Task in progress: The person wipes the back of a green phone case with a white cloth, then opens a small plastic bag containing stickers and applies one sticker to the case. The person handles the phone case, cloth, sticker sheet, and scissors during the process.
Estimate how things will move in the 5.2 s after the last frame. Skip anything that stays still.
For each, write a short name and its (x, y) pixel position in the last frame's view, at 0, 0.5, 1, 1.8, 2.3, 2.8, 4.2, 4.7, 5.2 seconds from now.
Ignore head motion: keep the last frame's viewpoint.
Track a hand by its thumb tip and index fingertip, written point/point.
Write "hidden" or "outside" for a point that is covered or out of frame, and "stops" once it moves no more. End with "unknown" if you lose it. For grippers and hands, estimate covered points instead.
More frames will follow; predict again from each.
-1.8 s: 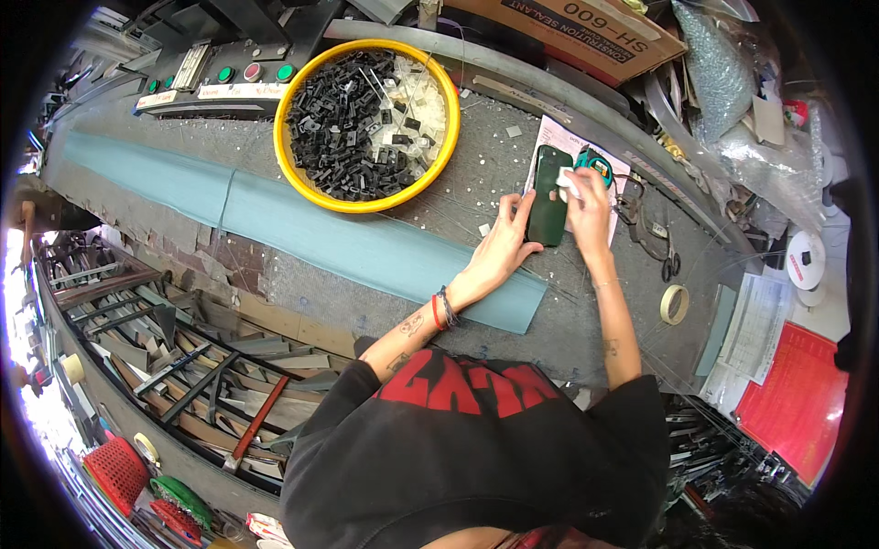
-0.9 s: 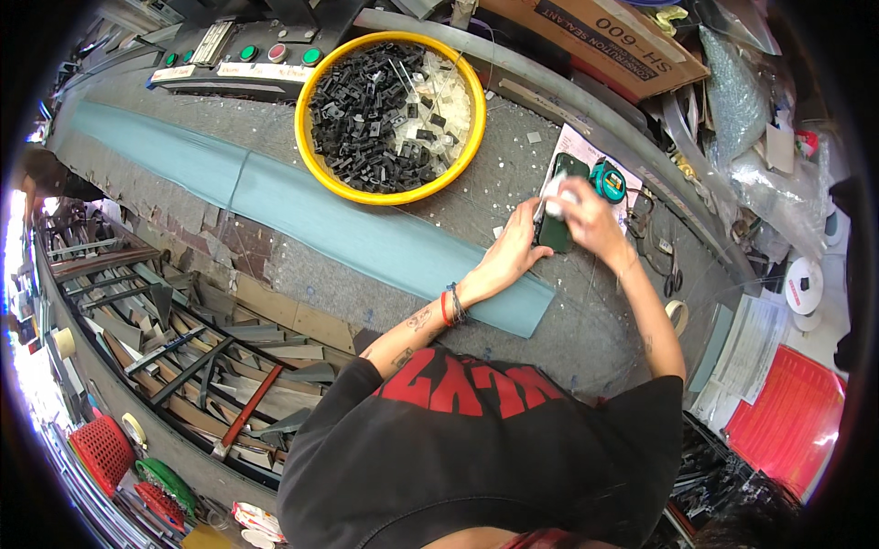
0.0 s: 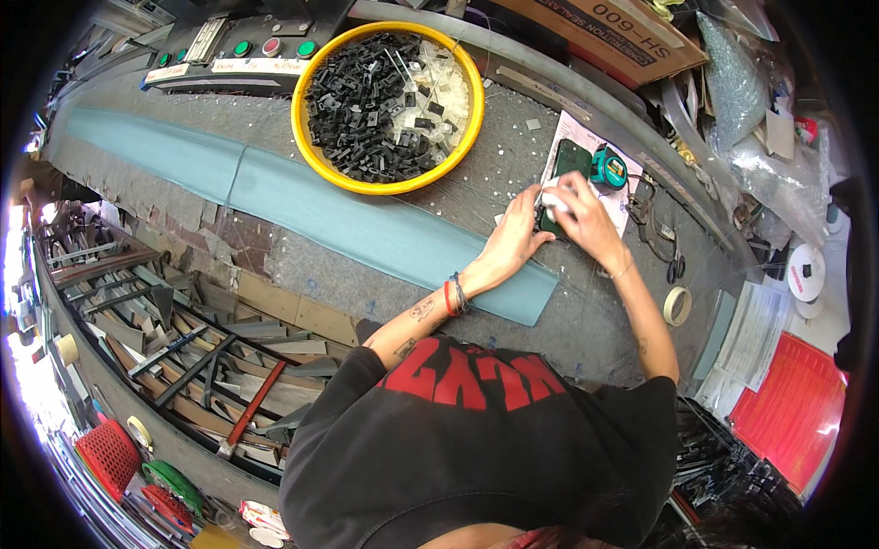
green smartphone: (566, 183) (567, 190) (568, 187) (566, 184) (578, 216) (575, 220) (544, 190) (542, 188) (536, 185)
white cloth: (554, 199) (598, 226) (578, 214) (593, 204) (627, 193) (620, 192) (558, 254) (567, 248) (557, 242)
left hand: (549, 236)/(539, 187) (530, 221)/(536, 190) (562, 197)/(538, 200) (544, 156)/(563, 164) (563, 205)/(583, 177) (573, 231)/(579, 187) (520, 153)/(566, 164) (519, 149)/(559, 168) (508, 144)/(555, 160)
right hand: (555, 213)/(549, 193) (594, 228)/(598, 213) (580, 210)/(584, 196) (582, 226)/(591, 202) (623, 184)/(634, 167) (620, 193)/(620, 181) (557, 254)/(570, 234) (557, 254)/(572, 234) (553, 248)/(564, 233)

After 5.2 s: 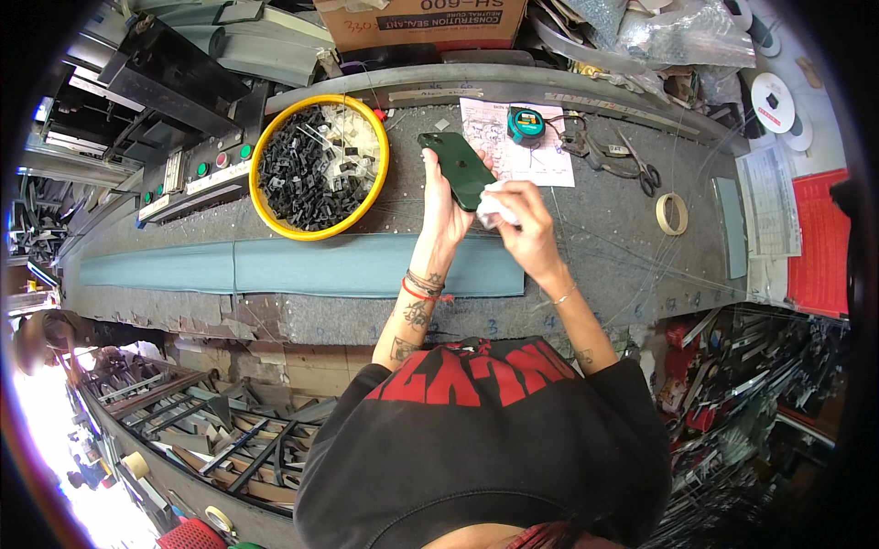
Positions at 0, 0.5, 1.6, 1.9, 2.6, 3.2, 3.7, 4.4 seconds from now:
green smartphone: (460, 170) (461, 173) (496, 208) (489, 219) (482, 179) (491, 179) (504, 209) (495, 193)
white cloth: (496, 206) (510, 203) (494, 145) (481, 167) (519, 170) (518, 146) (497, 147) (555, 168)
left hand: (419, 150)/(469, 143) (415, 159)/(470, 149) (462, 163)/(515, 178) (466, 172)/(508, 186) (440, 157)/(500, 166) (451, 150)/(500, 154) (464, 162)/(509, 176) (446, 168)/(507, 163)
right hand: (498, 213)/(495, 194) (510, 198)/(520, 181) (495, 148)/(490, 131) (482, 171)/(477, 154) (515, 166)/(518, 163) (507, 172)/(502, 163) (505, 145)/(507, 141) (544, 169)/(538, 158)

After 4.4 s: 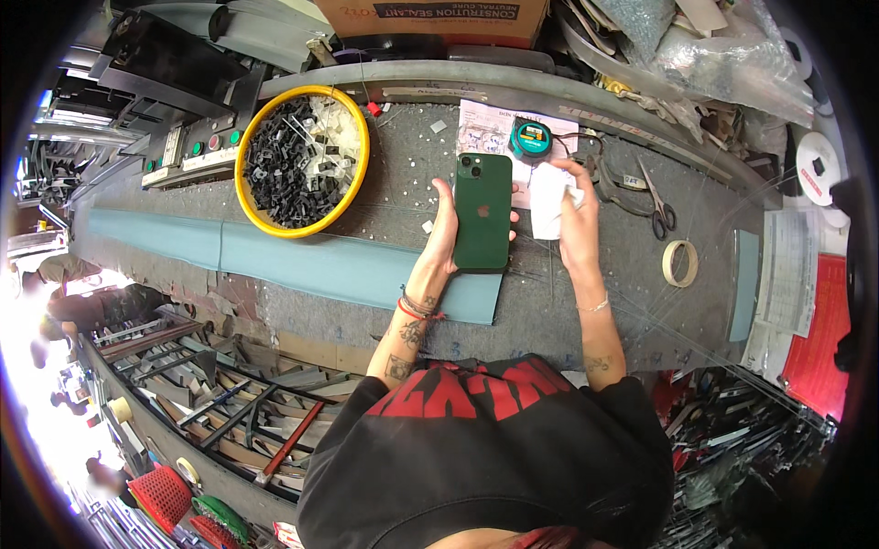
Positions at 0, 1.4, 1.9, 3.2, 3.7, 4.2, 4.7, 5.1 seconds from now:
green smartphone: (482, 211) (490, 205) (468, 186) (418, 390) (458, 319) (476, 346) (461, 373) (453, 374)
white cloth: (551, 198) (476, 190) (489, 247) (591, 169) stops
left hand: (432, 178)/(503, 179) (444, 173)/(492, 174) (423, 153)/(488, 151) (400, 439)/(439, 380) (452, 348)/(494, 254) (501, 331)/(500, 332) (498, 350)/(482, 373) (493, 352)/(470, 377)
right hand: (542, 193)/(538, 179) (481, 195)/(482, 180) (499, 245)/(494, 233) (592, 290)/(573, 268) (527, 378)/(511, 347) (507, 367)/(519, 367) (502, 362)/(517, 369) (498, 360)/(517, 368)

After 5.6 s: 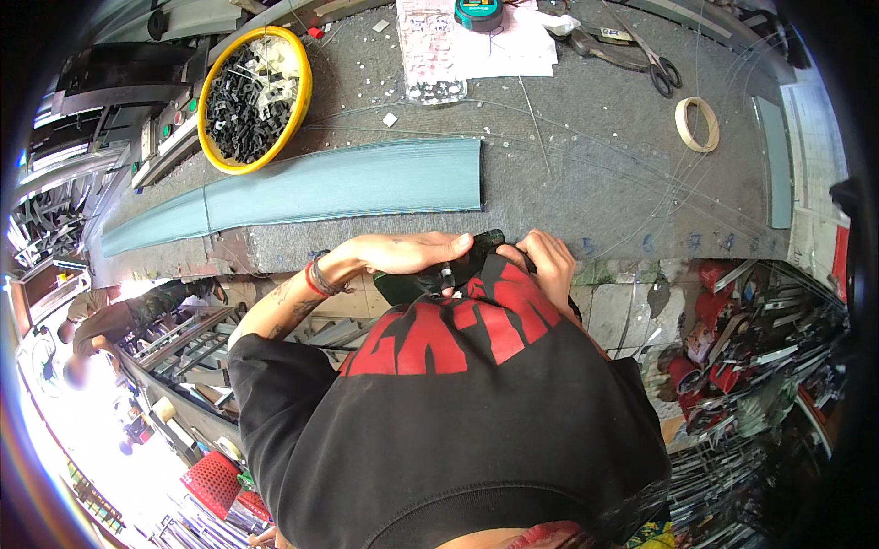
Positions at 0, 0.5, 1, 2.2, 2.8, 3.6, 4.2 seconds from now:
green smartphone: (439, 273) (435, 264) (465, 224) hidden hidden hidden hidden
left hand: (476, 239)/(481, 272) (453, 217)/(469, 266) (480, 202)/(493, 220) (407, 268)/(427, 279) (392, 254)/(419, 253) (413, 273)/(440, 280) (429, 266)/(440, 273)
right hand: (495, 247)/(523, 256) (493, 252)/(518, 264) (508, 244)/(520, 245) (523, 234)/(518, 212) (506, 225)/(500, 209) (462, 240)/(464, 219) (463, 246)/(463, 220)

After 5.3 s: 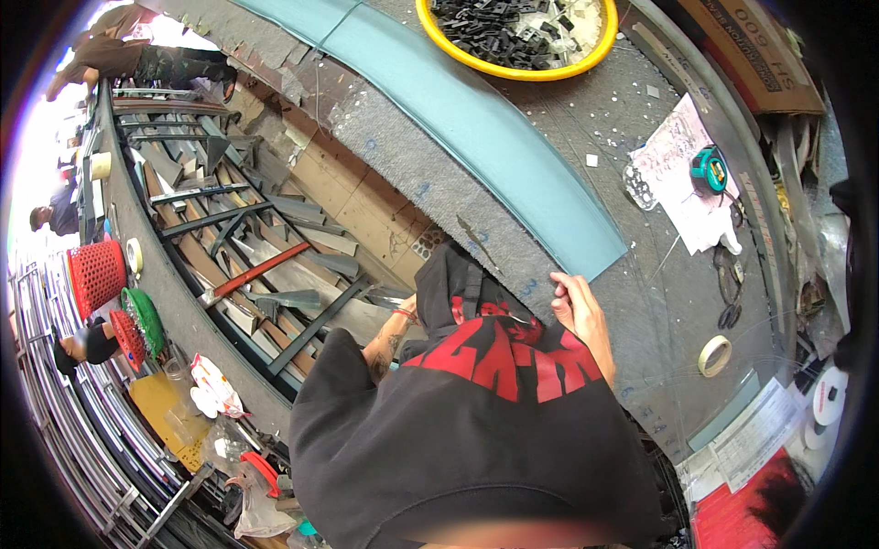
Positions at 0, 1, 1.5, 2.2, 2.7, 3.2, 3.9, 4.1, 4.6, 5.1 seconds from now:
green smartphone: hidden (480, 247) (667, 161) (660, 157) stops
left hand: (435, 276)/(433, 285) (419, 182)/(523, 213) (670, 123)/(652, 135) (702, 121)/(681, 121) unknown
right hand: (546, 301)/(554, 277) (569, 276)/(555, 257) (664, 200)/(648, 198) (661, 194)/(653, 210) (591, 344)/(579, 338) (495, 311)/(493, 306) (619, 305)/(614, 297) (627, 285)/(625, 279) (627, 277)/(626, 276) (624, 277)/(626, 277)

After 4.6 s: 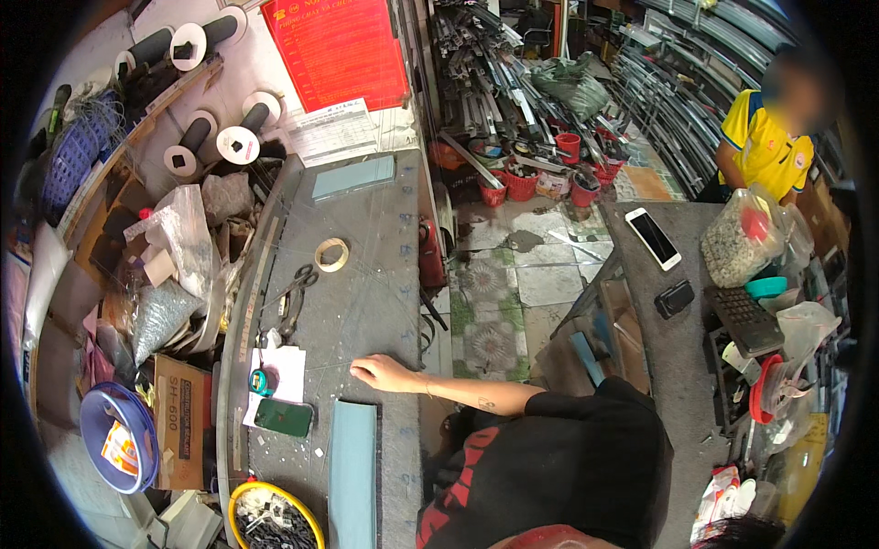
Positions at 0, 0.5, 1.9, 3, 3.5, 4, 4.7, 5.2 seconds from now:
clear patterned phone case: hidden hidden hidden (280, 385) (278, 380) (283, 370) (275, 371) (270, 345)
left hand: (339, 426)/(330, 418) (350, 443)/(342, 438) outside (288, 408)/(284, 406) (299, 390)/(278, 396) (304, 402)/(293, 386) (303, 383)/(291, 397) (312, 390)/(309, 394)
right hand: (354, 374)/(357, 372) (355, 379)/(355, 374) (359, 369)/(358, 369) (294, 368)/(291, 373) (292, 365)/(285, 364) (287, 355)/(280, 362) (288, 359)/(280, 355) (286, 337)/(278, 329)

